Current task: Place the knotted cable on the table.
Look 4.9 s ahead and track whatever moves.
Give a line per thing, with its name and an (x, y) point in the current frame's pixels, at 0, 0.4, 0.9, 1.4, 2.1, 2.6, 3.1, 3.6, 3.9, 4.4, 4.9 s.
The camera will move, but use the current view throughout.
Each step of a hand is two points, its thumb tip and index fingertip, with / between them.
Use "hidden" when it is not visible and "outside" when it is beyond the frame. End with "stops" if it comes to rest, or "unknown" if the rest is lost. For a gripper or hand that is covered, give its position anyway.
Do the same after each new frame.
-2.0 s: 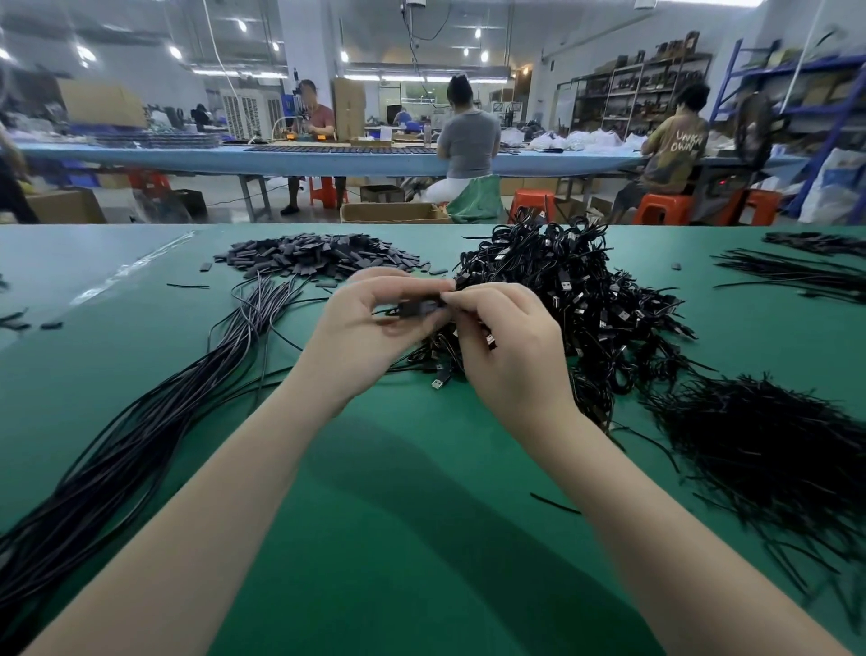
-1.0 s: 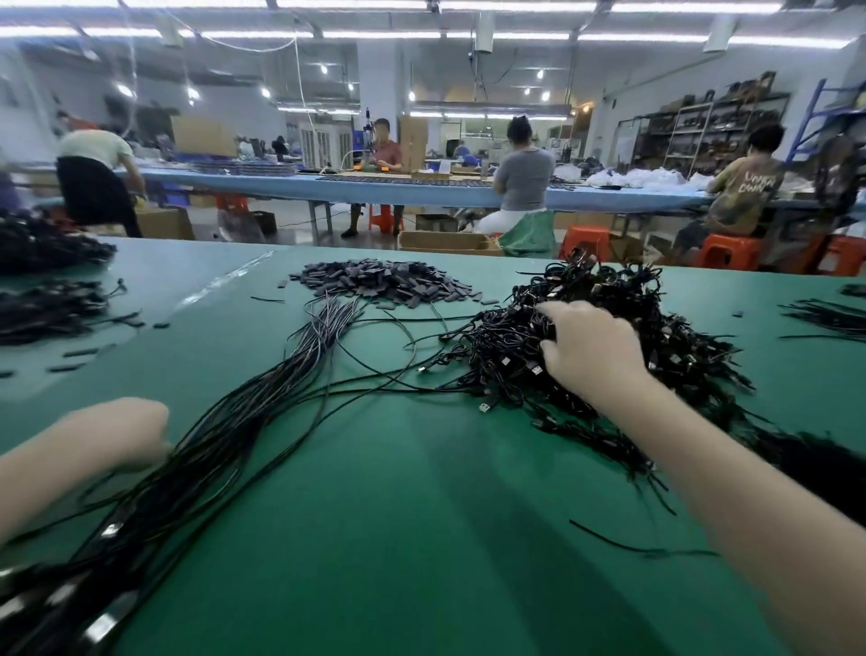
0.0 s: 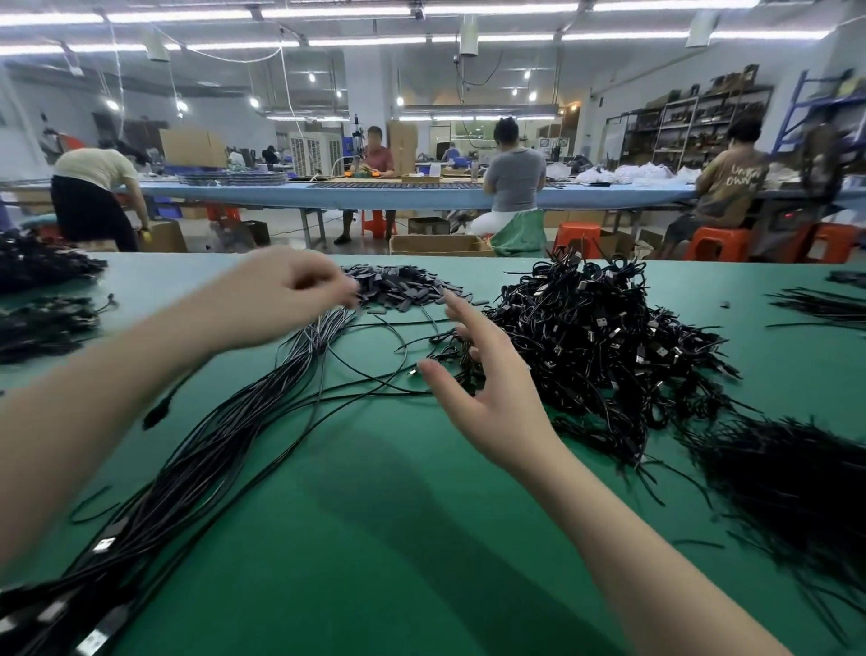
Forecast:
black USB cable: (349, 300) (582, 269) (549, 357) (498, 411) (407, 362) (388, 293) (443, 316) (478, 340) (485, 341) (491, 342) (499, 366)
left hand: (362, 278)/(361, 307) (508, 318)/(524, 315) (392, 225)/(405, 239) (389, 211)/(403, 248) (472, 321)/(489, 392) (409, 232)/(443, 282) (449, 257)/(491, 272) (494, 289)/(508, 317) (486, 284)/(509, 316) (503, 294)/(529, 326) (501, 338)/(482, 358)
right hand: (422, 362)/(434, 299) (567, 261)/(567, 283) (525, 349)/(531, 376) (487, 402)/(507, 438) (497, 350)/(512, 387) (486, 383)/(487, 412) (469, 364)/(452, 388) (493, 337)/(493, 357) (496, 335)/(484, 350) (470, 353)/(487, 372) (499, 373)/(502, 399)

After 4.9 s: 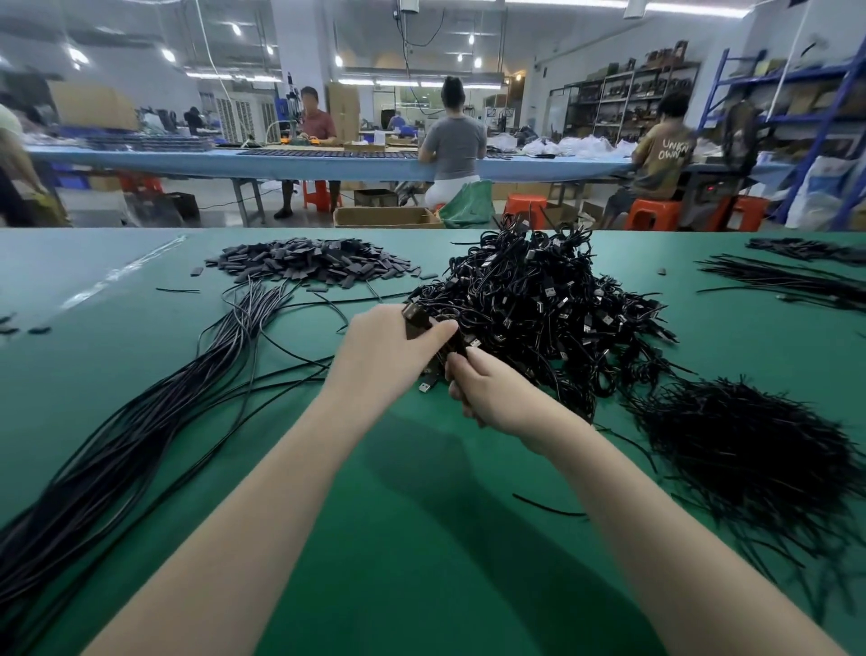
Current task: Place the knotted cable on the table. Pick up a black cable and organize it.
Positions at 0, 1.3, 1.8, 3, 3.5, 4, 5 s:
black USB cable: (447, 345) (431, 304) (434, 326) (515, 413) (437, 326) (438, 333) (444, 345)
black twist tie: (556, 511) (555, 517) (441, 311) (502, 399) (441, 325) (438, 331) (445, 330)
left hand: (448, 315)/(428, 338) (427, 298)/(431, 328) (436, 337)/(417, 365) (508, 422)/(466, 432) (436, 306)/(441, 315) (435, 311)/(438, 323) (422, 357)/(466, 311)
right hand: (447, 352)/(451, 380) (530, 510)/(535, 506) (444, 317)/(446, 312) (505, 382)/(513, 385) (451, 326)/(463, 334) (441, 330)/(437, 334) (461, 333)/(460, 338)

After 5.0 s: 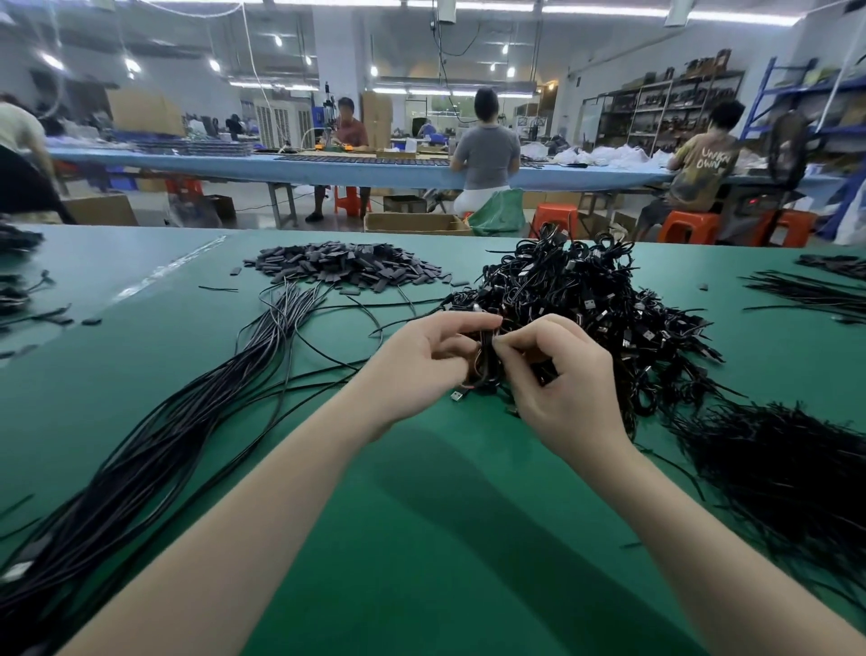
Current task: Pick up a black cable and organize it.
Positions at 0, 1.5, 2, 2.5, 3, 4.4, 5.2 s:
black USB cable: (486, 354) (476, 338) (502, 327) (474, 361) (574, 242) hidden hidden
black USB cable: hidden hidden hidden hidden hidden (296, 217) (440, 392)
black twist tie: (492, 339) (486, 328) (514, 318) (489, 358) hidden hidden hidden
left hand: (463, 366)/(510, 320) (481, 306)/(446, 279) (493, 352)/(529, 314) (484, 364)/(494, 363) (457, 359)/(481, 349) (312, 227)/(299, 228) (348, 335)/(353, 342)
right hand: (504, 343)/(503, 349) (504, 333)/(492, 329) (532, 320)/(524, 316) (517, 360)/(502, 353) (604, 250)/(595, 231) (490, 412)/(496, 371) (488, 404)/(490, 419)

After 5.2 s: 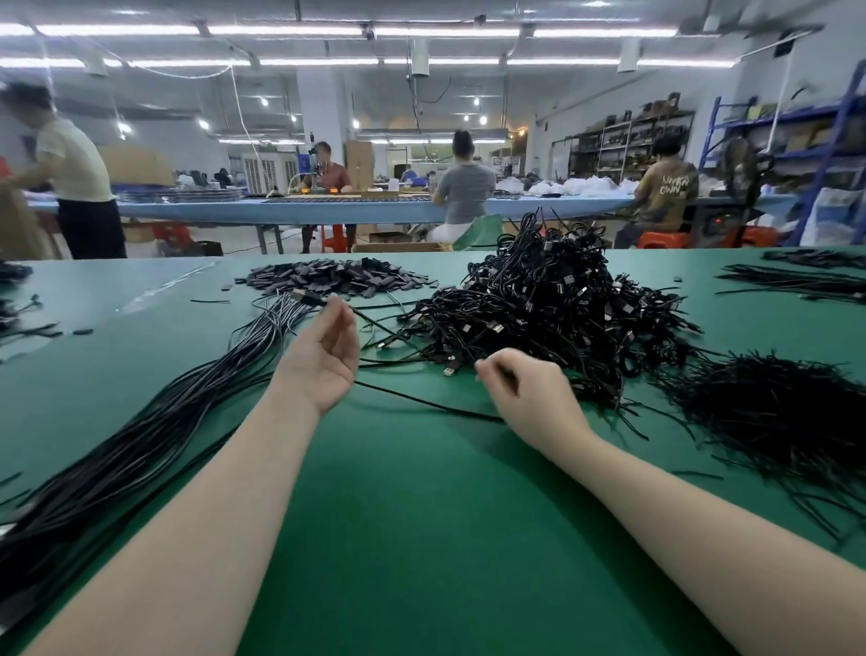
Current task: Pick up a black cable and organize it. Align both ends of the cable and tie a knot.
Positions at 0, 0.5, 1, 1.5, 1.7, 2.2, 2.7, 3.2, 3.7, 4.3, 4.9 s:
black USB cable: (433, 352) (447, 382) (416, 381) (401, 301) (441, 379) (439, 380) (454, 381) (464, 376) (472, 368) (484, 381) (447, 365)
left hand: (342, 301)/(347, 307) (453, 330)/(453, 376) (442, 310)/(447, 355) (402, 243)/(404, 266) (466, 340)/(492, 383) (444, 325)/(447, 337) (446, 334)/(467, 359) (463, 333)/(488, 357) (473, 335)/(501, 350) (448, 388)/(455, 392) (450, 366)/(440, 396)
right hand: (480, 360)/(483, 378) (484, 350)/(512, 386) (461, 361)/(485, 390) (468, 367)/(467, 382) (480, 336)/(483, 355) (458, 363)/(445, 383) (467, 352)/(448, 374) (436, 388)/(458, 376) (482, 367)/(486, 371) (485, 381)/(501, 391) (649, 461)/(656, 443)

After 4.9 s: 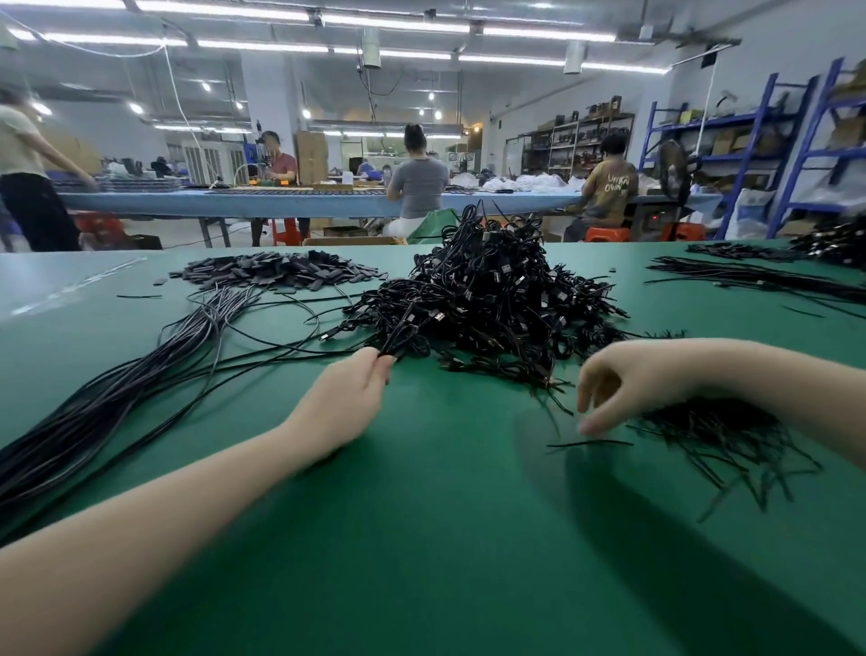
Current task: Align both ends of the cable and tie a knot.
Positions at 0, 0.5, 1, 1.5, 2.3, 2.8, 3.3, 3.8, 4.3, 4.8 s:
black USB cable: (386, 352) (388, 358) (385, 363) (413, 390) (398, 348) (397, 354) (402, 359) (426, 356) (401, 371) (415, 363)
black twist tie: (590, 442) (479, 368) (380, 360) (392, 374) (395, 353) (393, 359) (402, 359) (419, 356) (402, 354) (403, 354)
left hand: (388, 353)/(379, 382) (389, 363)/(386, 389) (389, 365)/(379, 389) (408, 393)/(395, 390) (396, 351)/(399, 372) (394, 350)/(396, 356) (397, 354)/(404, 368) (393, 358)/(427, 361) (377, 362)/(417, 349) (414, 376)/(418, 352)
right hand: (570, 432)/(578, 416) (477, 375)/(461, 366) (391, 367)/(387, 364) (396, 369)/(404, 371) (403, 352)/(407, 360) (401, 363)/(402, 366) (414, 361)/(415, 367) (436, 370)/(430, 362) (424, 355)/(428, 362) (425, 356)/(420, 357)

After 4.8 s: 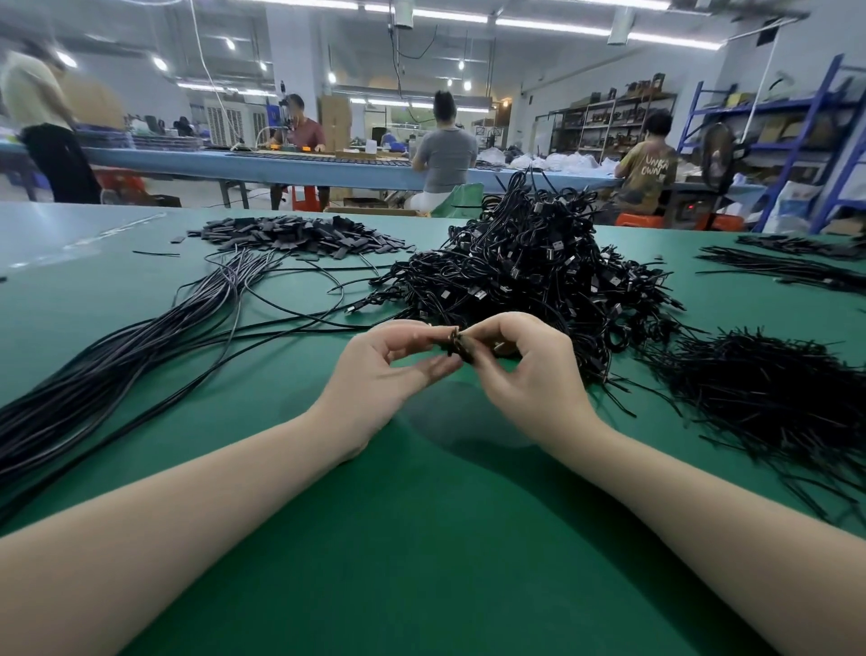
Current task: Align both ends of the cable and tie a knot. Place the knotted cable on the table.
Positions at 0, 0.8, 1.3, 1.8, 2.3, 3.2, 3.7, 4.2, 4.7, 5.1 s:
black USB cable: (460, 346) (446, 356) (458, 343) (435, 352) (437, 356) hidden hidden hidden hidden hidden
black USB cable: hidden hidden hidden hidden hidden hidden (80, 368) outside (336, 124) (540, 278)
left hand: (461, 361)/(467, 334) (445, 362)/(455, 331) (455, 351)/(454, 340) (430, 346)/(449, 330) (444, 335)/(442, 327) (422, 363)/(433, 349) (63, 370)/(47, 376) outside (335, 105)/(322, 113) (481, 301)/(478, 308)
right hand: (470, 339)/(465, 340) (466, 339)/(463, 344) (476, 340)/(471, 342) (465, 342)/(460, 342) (464, 336)/(463, 345) (446, 364)/(466, 349) (451, 372)/(456, 366) (454, 372)/(456, 364) (455, 341)/(479, 289) (588, 282)/(564, 312)

